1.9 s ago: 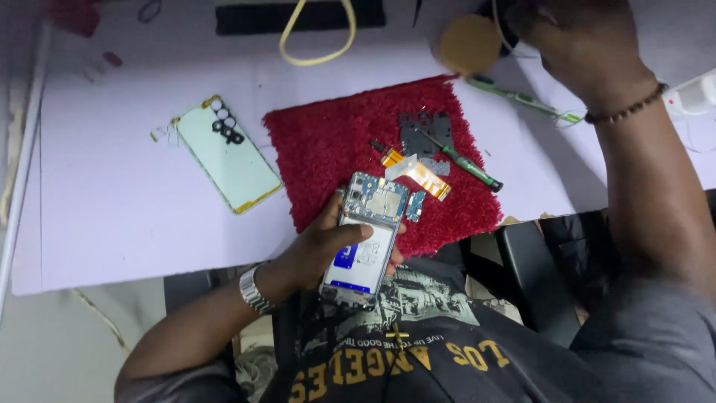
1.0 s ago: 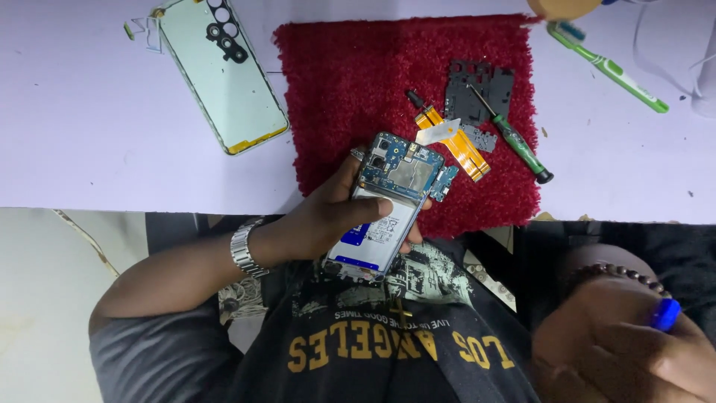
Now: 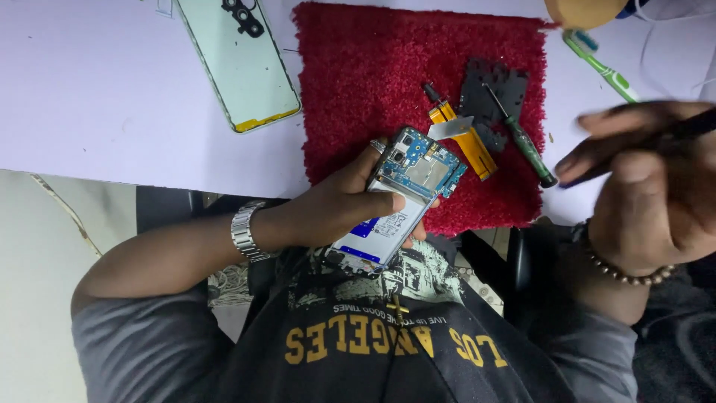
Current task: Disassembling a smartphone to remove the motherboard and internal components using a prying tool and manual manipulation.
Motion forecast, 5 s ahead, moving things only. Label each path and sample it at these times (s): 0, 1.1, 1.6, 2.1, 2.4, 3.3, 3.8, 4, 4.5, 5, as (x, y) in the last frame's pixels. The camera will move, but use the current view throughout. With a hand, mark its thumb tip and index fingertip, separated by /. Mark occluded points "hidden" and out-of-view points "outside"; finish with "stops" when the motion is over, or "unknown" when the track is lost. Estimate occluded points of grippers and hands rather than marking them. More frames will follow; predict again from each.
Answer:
blue and black marker pen: (649, 143) (518, 176) (553, 172) (643, 339) (653, 327) (687, 327) (628, 230) (608, 196) (562, 119) (562, 119)
green precision screwdriver: (521, 138) (521, 138) (521, 138) (521, 138) (521, 138) (521, 138) (521, 138) (521, 138) (521, 138) (572, 121)
left hand: (401, 200)/(417, 163) (399, 196)/(411, 149) (402, 198)/(416, 153) (397, 197)/(415, 156) (399, 197)/(413, 159) (399, 199)/(413, 163) (395, 200)/(410, 168) (393, 198)/(406, 152) (395, 197)/(413, 161) (391, 192)/(405, 135)
right hand: (644, 167)/(609, 159) (451, 160)/(458, 148) (481, 155)/(495, 146) (677, 331)/(663, 318) (711, 308)/(673, 294) outside/(675, 335) outside/(685, 402) outside (598, 116)/(628, 140) (585, 141)/(611, 142)

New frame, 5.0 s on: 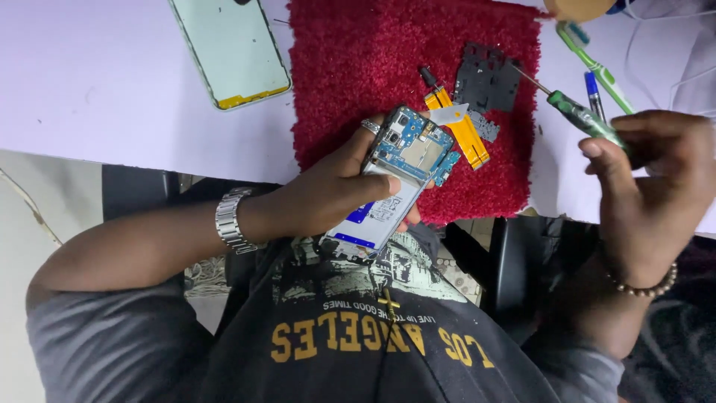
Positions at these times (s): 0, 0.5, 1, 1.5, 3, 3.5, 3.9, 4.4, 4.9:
green precision screwdriver: (576, 114) (548, 158) (519, 158) (518, 160) (512, 150) (512, 143) (515, 138) (520, 148) (512, 143)
left hand: (394, 181)/(405, 123) (395, 179)/(390, 114) (393, 179)/(385, 114) (394, 176)/(381, 112) (397, 178)/(392, 111) (396, 177)/(387, 110) (396, 177)/(400, 111) (397, 177)/(389, 108) (397, 173)/(381, 105)
right hand: (582, 135)/(606, 137) (644, 162)/(630, 99) (555, 182)/(612, 161) (535, 182)/(609, 159) (503, 143)/(557, 110) (482, 157)/(522, 133) (472, 158)/(520, 127) (491, 148)/(538, 130) (508, 147)/(540, 122)

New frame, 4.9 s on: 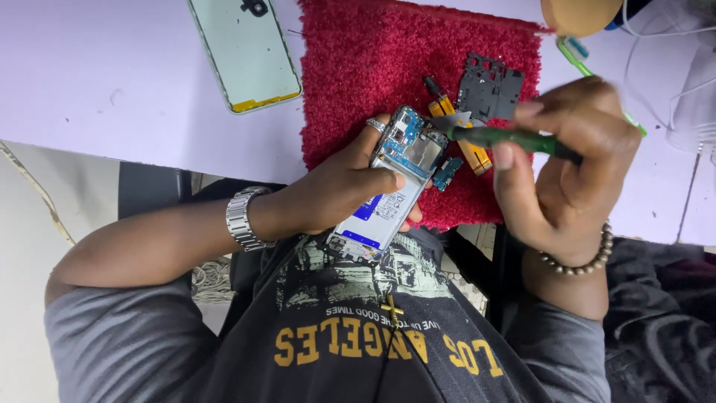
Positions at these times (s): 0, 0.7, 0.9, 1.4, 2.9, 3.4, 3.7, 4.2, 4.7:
opened smartphone with exposed battery: (389, 186) (389, 185) (390, 184) (387, 185) (476, 107) (473, 109) (471, 98) (411, 166) (394, 170)
green precision screwdriver: (506, 138) (510, 137) (515, 136) (520, 132) (606, 67) (601, 98) (597, 118) (591, 156) (473, 155)
left hand: (399, 174)/(386, 112) (396, 176)/(397, 114) (399, 177)/(393, 114) (397, 174)/(395, 113) (497, 99)/(516, 94) (488, 99)/(508, 93) (491, 101)/(511, 80) (422, 167)/(438, 132) (405, 165)/(417, 140)
right hand: (504, 146)/(534, 123) (506, 152)/(543, 117) (492, 154)/(557, 118) (502, 142)/(563, 102) (645, 37)/(649, 43) unknown

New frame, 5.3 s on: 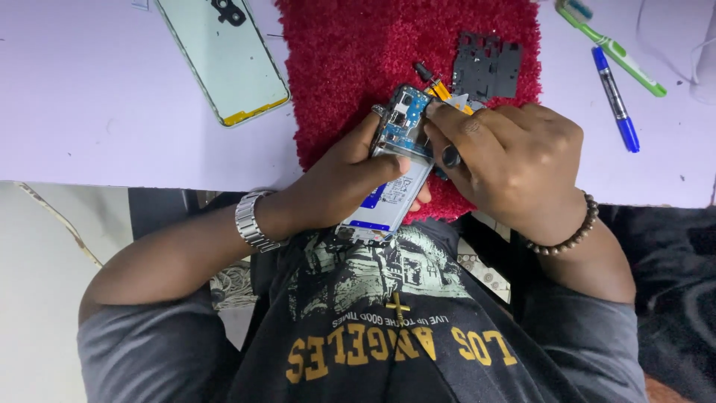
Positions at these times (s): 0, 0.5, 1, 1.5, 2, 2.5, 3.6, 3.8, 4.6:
opened smartphone with exposed battery: (394, 166) (394, 166) (393, 165) (391, 167) (390, 169) (384, 174) stops
green precision screwdriver: (451, 154) (481, 137) (473, 137) (488, 129) (520, 116) (525, 110) (507, 131) (514, 127) (501, 139)
right hand: (431, 119)/(441, 117) (447, 112)/(453, 116) (430, 120)/(446, 106) (426, 132)/(432, 124) (435, 114)/(432, 115) (421, 137)/(423, 120) (425, 127)/(432, 128) (428, 123)/(434, 128) (418, 127)/(437, 135)

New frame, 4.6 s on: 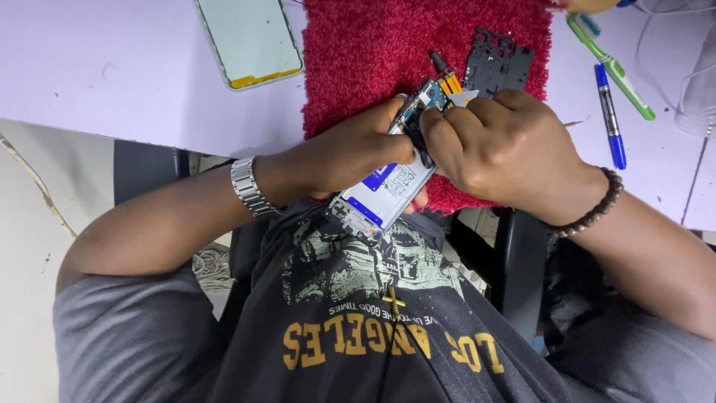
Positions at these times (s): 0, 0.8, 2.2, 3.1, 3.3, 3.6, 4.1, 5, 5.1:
opened smartphone with exposed battery: (395, 162) (396, 158) (398, 146) (403, 185) (409, 193) (408, 185) (405, 183) stops
green precision screwdriver: (515, 134) (469, 131) (537, 169) (557, 168) (543, 136) (598, 97) (510, 228) (436, 201) (435, 199)
small front camera module: hidden hidden (436, 72) (445, 115) (454, 128) (451, 121) (450, 125) (445, 120) (445, 119)
left hand: (413, 154)/(429, 135) (413, 152)/(432, 129) (407, 145)/(431, 107) (414, 179)/(448, 144) (421, 187)/(449, 152) (420, 180)/(446, 145) (416, 176)/(432, 145) (405, 183)/(412, 145) (405, 183)/(409, 152)
right hand: (434, 113)/(451, 124) (429, 126)/(437, 109) (558, 202)/(572, 171) (622, 172)/(611, 159) (612, 154)/(595, 136) (670, 118)/(645, 111) (486, 207)/(489, 183) (424, 160)/(429, 151) (421, 158)/(429, 148)

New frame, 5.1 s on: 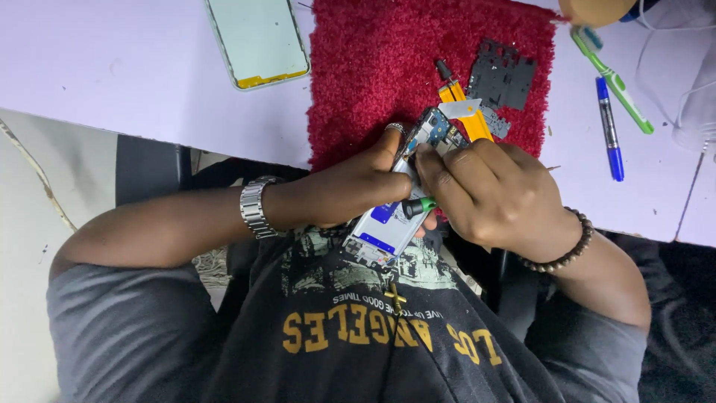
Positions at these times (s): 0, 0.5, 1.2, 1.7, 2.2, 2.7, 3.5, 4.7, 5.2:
opened smartphone with exposed battery: (403, 188) (405, 181) (410, 173) (410, 175) (404, 176) (403, 179) (377, 138) (396, 155) (397, 154)
green precision screwdriver: (436, 203) (530, 139) (498, 144) (540, 135) (500, 165) (511, 152) (488, 128) (580, 105) (580, 105)
flat metal prying blade: (460, 109) (460, 109) (460, 109) (460, 109) (460, 109) (460, 109) (460, 109) hidden (477, 125)
small front camera module: (449, 124) (447, 121) (444, 108) (445, 113) (450, 119) (457, 123) (439, 143) hidden hidden
left hand: (407, 185)/(411, 155) (406, 182)/(433, 147) (403, 183)/(436, 138) (402, 189)/(447, 144) (400, 183)/(419, 140) (401, 185)/(418, 143) (378, 151)/(428, 115) (387, 166)/(405, 118) (389, 166)/(409, 123)
right hand: (424, 162)/(432, 152) (499, 106)/(505, 118) (472, 144)/(480, 130) (529, 127)/(514, 99) (453, 151)/(472, 124) (461, 127)/(468, 119) (459, 118)/(461, 116) (460, 118)/(478, 98) (459, 127)/(486, 127)

